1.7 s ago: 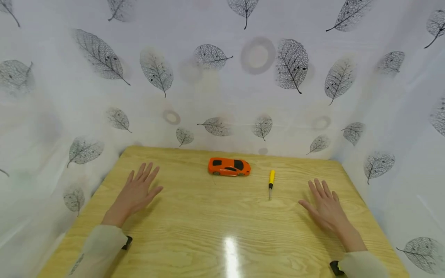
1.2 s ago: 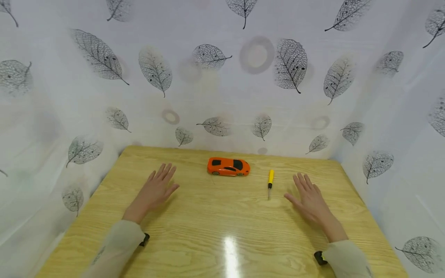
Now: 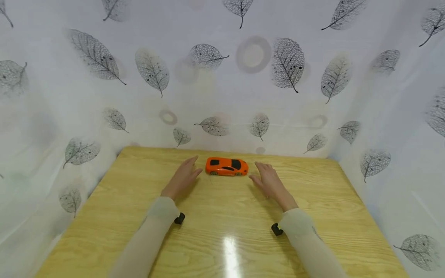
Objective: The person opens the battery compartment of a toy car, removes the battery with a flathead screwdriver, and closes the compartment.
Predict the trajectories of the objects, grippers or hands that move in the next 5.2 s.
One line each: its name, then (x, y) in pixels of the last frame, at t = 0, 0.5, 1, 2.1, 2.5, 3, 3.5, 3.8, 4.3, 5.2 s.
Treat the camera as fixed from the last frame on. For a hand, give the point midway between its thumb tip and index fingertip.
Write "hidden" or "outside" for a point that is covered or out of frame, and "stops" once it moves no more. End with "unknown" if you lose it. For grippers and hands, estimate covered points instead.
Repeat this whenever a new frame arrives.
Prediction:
orange toy car: (227, 167) (227, 167) (226, 166) (226, 168) (226, 169) (226, 172) (226, 175) (226, 177) (226, 181) (225, 189)
left hand: (200, 163) (206, 162) (211, 162) (212, 164) (212, 166) (211, 169) (211, 172) (211, 173) (210, 178) (209, 187)
right hand: (253, 169) (244, 167) (239, 168) (240, 168) (240, 170) (240, 173) (240, 176) (240, 178) (240, 183) (241, 193)

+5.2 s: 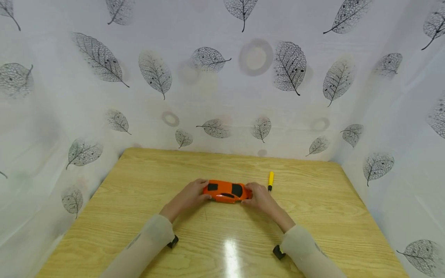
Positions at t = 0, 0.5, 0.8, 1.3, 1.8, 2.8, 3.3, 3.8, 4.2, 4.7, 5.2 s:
orange toy car: (227, 192) (227, 195) (226, 199) (226, 202) (225, 206) (225, 210) (225, 210) (224, 210) (224, 208) stops
left hand: (210, 189) (209, 193) (209, 196) (208, 200) (208, 204) (207, 208) (207, 208) (206, 208) (206, 206) (207, 204) (206, 200)
right hand: (242, 196) (242, 200) (242, 204) (242, 209) (242, 213) (242, 216) (242, 215) (241, 215) (240, 212) (241, 210) (242, 207)

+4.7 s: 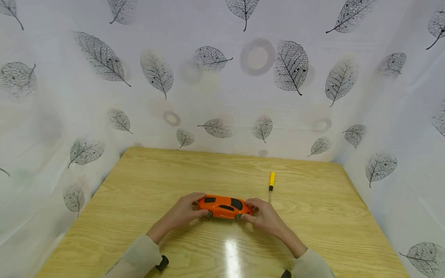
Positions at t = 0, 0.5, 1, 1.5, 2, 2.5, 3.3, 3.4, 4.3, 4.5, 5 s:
orange toy car: (225, 207) (225, 205) (226, 202) stops
left hand: (207, 203) (207, 199) (208, 197) (207, 198) (203, 198) (200, 194) (208, 185) (208, 186) (209, 195) stops
right hand: (242, 210) (243, 207) (245, 202) (246, 200) (247, 199) (247, 198) (250, 194) (250, 194) (245, 201) stops

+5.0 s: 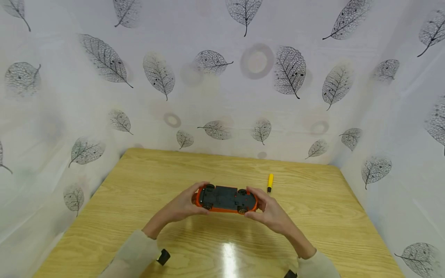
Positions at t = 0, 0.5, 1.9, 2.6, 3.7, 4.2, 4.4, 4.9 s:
black battery cover: (226, 198) (226, 196) (229, 200) (228, 200) (231, 196) (230, 196) (230, 196) (235, 192)
right hand: (245, 201) (249, 194) (240, 204) (239, 203) (237, 197) (236, 196) (237, 196) (241, 193)

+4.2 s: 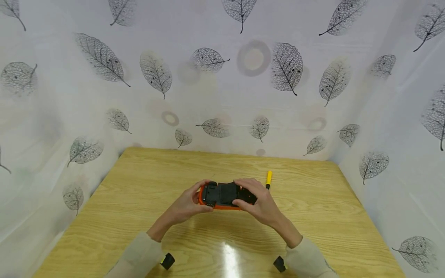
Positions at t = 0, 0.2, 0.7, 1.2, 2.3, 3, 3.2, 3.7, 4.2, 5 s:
black battery cover: (228, 193) (228, 193) (232, 190) (241, 186) (276, 175) (294, 175) (297, 175) (298, 173) (298, 173) (295, 176)
right hand: (234, 193) (235, 193) (238, 190) (247, 186) (282, 178) (300, 177) (303, 177) (304, 175) (303, 175) (299, 178)

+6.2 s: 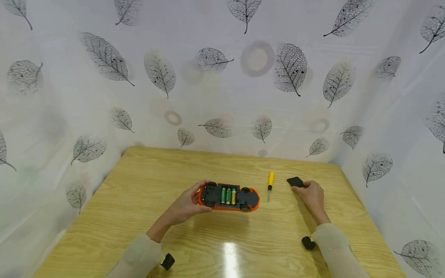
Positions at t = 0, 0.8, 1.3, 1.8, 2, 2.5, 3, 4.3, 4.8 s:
right hand: (298, 185) (300, 183) (299, 178) (289, 176) (285, 175) (275, 176) (271, 177) (270, 180) (271, 174)

